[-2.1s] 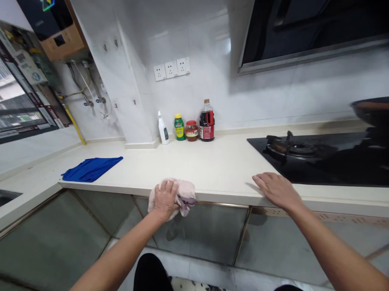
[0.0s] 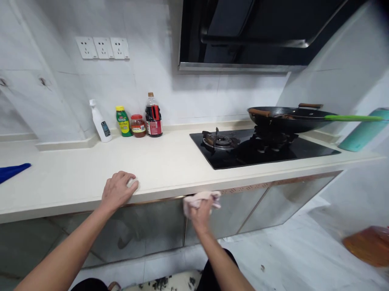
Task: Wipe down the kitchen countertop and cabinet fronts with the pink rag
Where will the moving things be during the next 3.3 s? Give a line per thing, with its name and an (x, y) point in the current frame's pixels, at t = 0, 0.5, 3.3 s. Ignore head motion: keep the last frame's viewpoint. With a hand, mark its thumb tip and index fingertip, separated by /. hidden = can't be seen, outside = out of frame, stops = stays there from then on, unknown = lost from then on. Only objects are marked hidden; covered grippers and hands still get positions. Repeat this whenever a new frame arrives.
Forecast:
left hand: (135, 182)/(134, 180) (135, 181)/(134, 180) (135, 189)/(136, 189)

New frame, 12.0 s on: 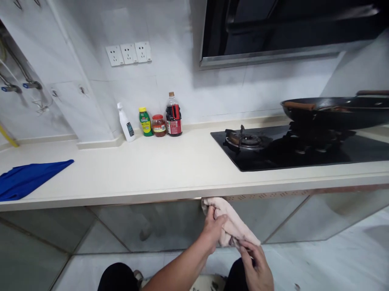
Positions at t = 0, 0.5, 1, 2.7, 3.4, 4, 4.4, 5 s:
pink rag: (230, 221) (220, 237) (203, 203) hidden hidden (203, 218) (190, 239) (207, 246)
left hand: (225, 216)/(220, 208) (208, 216)/(206, 202) (174, 175)/(171, 173) (176, 175)/(173, 172) (176, 174)/(173, 173) (174, 176)/(172, 175) (172, 176)/(171, 176) (170, 179)/(170, 178)
right hand: (242, 249)/(240, 247) (221, 231)/(222, 227) (190, 207)/(202, 199) unknown

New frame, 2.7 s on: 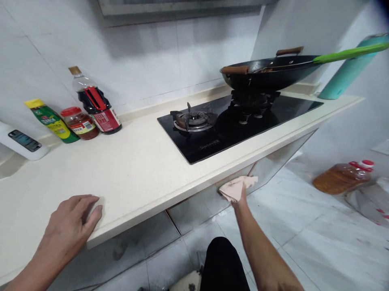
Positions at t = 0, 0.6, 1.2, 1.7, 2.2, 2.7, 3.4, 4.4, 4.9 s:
pink rag: hidden hidden (167, 229) (153, 270) outside (170, 201) (103, 230) (181, 162) (185, 185)
left hand: (100, 209)/(100, 203) (97, 210)/(99, 205) (96, 213)/(99, 208) (93, 214)/(96, 211) (91, 220)/(93, 216) (89, 221)/(93, 216) (80, 216)/(90, 217) (89, 215)/(93, 213) (89, 216)/(94, 211)

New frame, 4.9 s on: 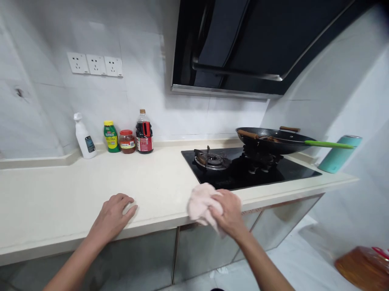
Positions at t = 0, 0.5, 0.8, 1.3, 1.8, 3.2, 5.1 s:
pink rag: (204, 205) (241, 194) (181, 210) (189, 178) (133, 185) (148, 223) (35, 256)
left hand: (134, 206)/(134, 205) (134, 206)/(134, 205) (132, 208)/(133, 206) (132, 209)/(133, 206) (130, 203)/(127, 191) (150, 228)/(149, 202) (43, 256)/(43, 231)
right hand: (211, 207)/(209, 198) (240, 190)/(244, 186) (187, 205)/(184, 198) (185, 178)/(188, 172) (130, 189)/(133, 178) (187, 200)/(184, 190) unknown

